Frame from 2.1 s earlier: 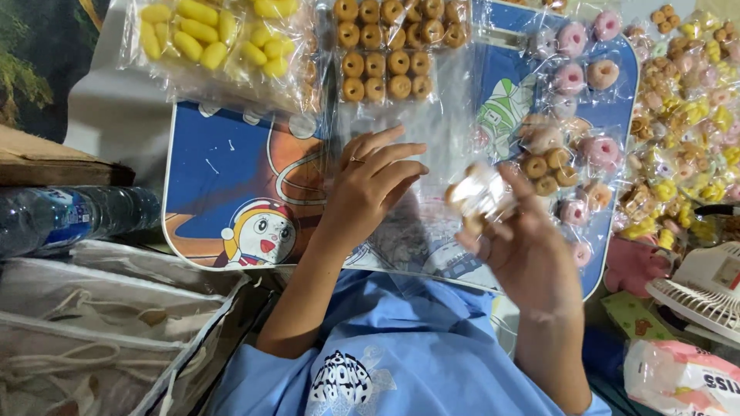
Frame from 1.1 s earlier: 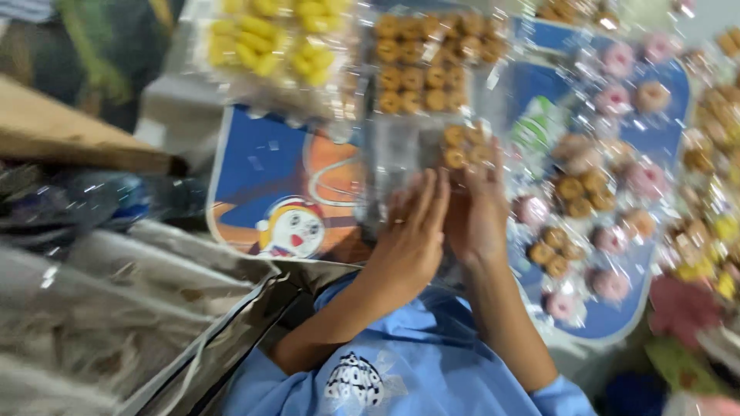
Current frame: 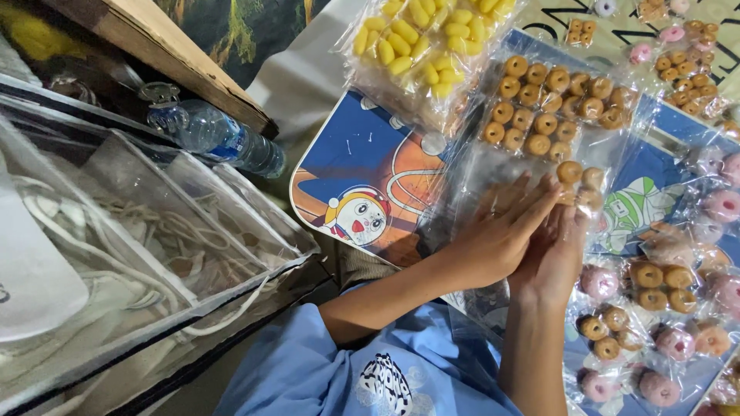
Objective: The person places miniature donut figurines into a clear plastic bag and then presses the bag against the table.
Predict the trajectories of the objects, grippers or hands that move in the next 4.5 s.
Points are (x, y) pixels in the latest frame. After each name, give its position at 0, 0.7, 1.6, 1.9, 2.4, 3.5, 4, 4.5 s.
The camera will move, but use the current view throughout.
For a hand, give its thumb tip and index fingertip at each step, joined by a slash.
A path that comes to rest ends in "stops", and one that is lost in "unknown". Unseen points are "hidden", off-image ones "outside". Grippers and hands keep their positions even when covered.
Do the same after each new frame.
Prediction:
small packet of four brown donuts: (578, 187) (588, 173) (579, 170) (582, 164) (588, 161) stops
left hand: (526, 227)/(559, 189) (520, 203)/(560, 170) (540, 198)/(564, 172) (533, 198)/(562, 170) (535, 206)/(553, 169) (539, 207)/(541, 163) (537, 211)/(549, 169) (538, 211)/(557, 173)
right hand: (559, 197)/(566, 188) (559, 186)/(585, 171) (517, 231)/(552, 195) (517, 211)/(554, 176) (514, 189)/(554, 159) (520, 172)/(562, 140) (523, 175)/(557, 155) (524, 180)/(562, 148)

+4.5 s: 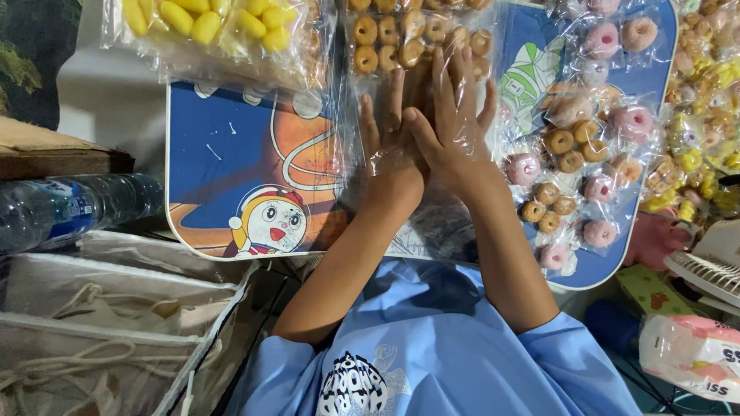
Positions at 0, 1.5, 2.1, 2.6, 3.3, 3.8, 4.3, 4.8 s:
left hand: (439, 131)/(440, 83) (436, 128)/(442, 80) (425, 135)/(448, 84) (409, 156)/(417, 120) (436, 117)/(438, 70) (436, 116)/(432, 70) (438, 113)/(438, 68) (442, 113)/(431, 68)
right hand: (410, 109)/(432, 54) (416, 124)/(449, 66) (416, 131)/(450, 75) (426, 136)/(454, 82) (401, 134)/(446, 82) (399, 132)/(444, 79) (404, 134)/(445, 83) (403, 138)/(443, 85)

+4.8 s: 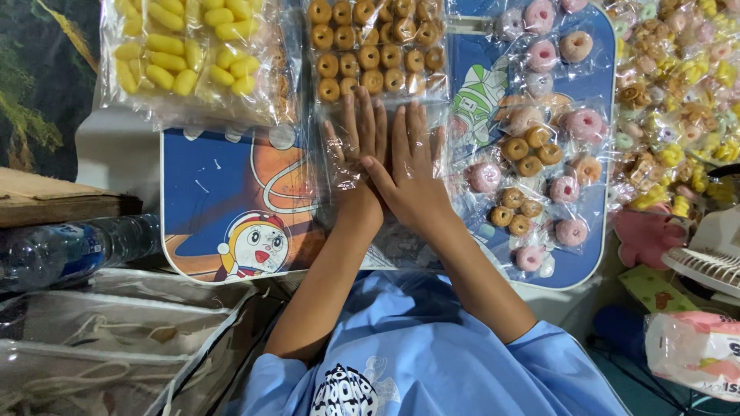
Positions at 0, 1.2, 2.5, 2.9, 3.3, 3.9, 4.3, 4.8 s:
small packet of four brown donuts: (532, 151) (532, 151) (389, 109) (398, 118) (399, 124) (406, 135) (414, 142) (411, 143)
left hand: (396, 134)/(380, 97) (434, 227)/(418, 170) (383, 127)/(374, 113) (388, 127)/(380, 113) (384, 127)/(378, 114) (385, 128)/(381, 117) (390, 131)/(388, 123) (413, 147)/(393, 124)
right hand: (361, 158)/(396, 110) (530, 170)/(564, 145) (417, 131)/(429, 114) (425, 127)/(427, 116) (424, 130)/(425, 124) (419, 130)/(423, 123) (438, 124)/(440, 114) (436, 127)/(436, 125)

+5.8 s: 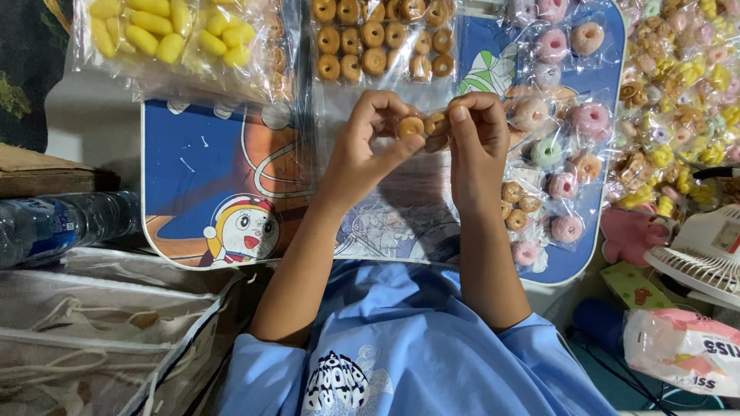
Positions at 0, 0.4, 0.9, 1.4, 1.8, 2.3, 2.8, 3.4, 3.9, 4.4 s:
small packet of four brown donuts: (423, 131) (419, 122) (425, 109) (413, 96) (410, 93) (420, 101) (403, 98) (394, 105) (413, 98) (396, 116)
left hand: (415, 135)/(401, 113) (414, 127)/(395, 96) (410, 120)/(392, 90) (398, 113)/(380, 89) (391, 113)/(373, 92) (402, 123)/(385, 98) (388, 115)/(381, 101) (387, 114)/(369, 96) (391, 114)/(373, 96) (398, 125)/(379, 93)
right hand: (458, 111)/(455, 110) (442, 113)/(452, 96) (438, 111)/(457, 85) (429, 116)/(445, 87) (438, 113)/(452, 89) (456, 108)/(465, 88) (420, 130)/(449, 74) (411, 128)/(442, 83) (422, 120)/(449, 86) (404, 136)/(429, 97)

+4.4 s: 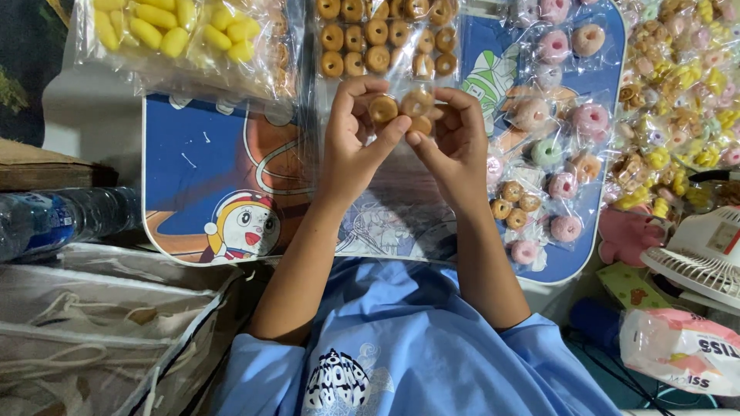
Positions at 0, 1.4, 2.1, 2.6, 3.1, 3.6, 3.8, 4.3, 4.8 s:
small packet of four brown donuts: (402, 113) (422, 114) (534, 80) (580, 79) (534, 111) (414, 189) (413, 164) (411, 91) (414, 67)
left hand: (405, 122)/(386, 90) (403, 111)/(397, 112) (426, 165)/(421, 99) (396, 167)/(403, 159) (395, 153)/(397, 150) (402, 146)/(404, 143) (408, 148)/(409, 145) (410, 147)/(412, 150) (401, 141)/(404, 148)
right hand: (410, 133)/(435, 95) (427, 123)/(437, 111) (532, 103)/(544, 83) (575, 114)/(582, 80) (537, 138)/(534, 101) (426, 202)/(422, 179) (415, 181)/(414, 168) (405, 121)/(411, 116) (409, 101)/(434, 72)

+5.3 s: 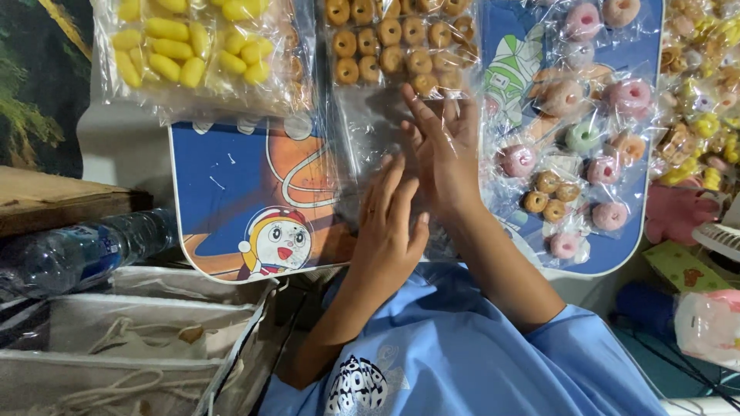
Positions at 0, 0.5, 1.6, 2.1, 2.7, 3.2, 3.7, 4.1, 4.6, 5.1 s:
small packet of four brown donuts: (437, 73) (443, 76) (460, 60) (454, 49) stops
left hand: (426, 212)/(418, 179) (415, 154)/(426, 109) (424, 135)/(451, 88) (440, 97)/(455, 69) (443, 76)/(460, 58) (431, 76)/(446, 56) (438, 83)/(455, 61) (447, 82)/(470, 62) (460, 79)/(483, 64) (429, 72)/(457, 55)
right hand: (421, 108)/(448, 83) (424, 132)/(453, 86) (445, 151)/(473, 104) (448, 147)/(474, 104) (447, 149)/(476, 105) (447, 148)/(476, 105) (449, 148)/(477, 104) stops

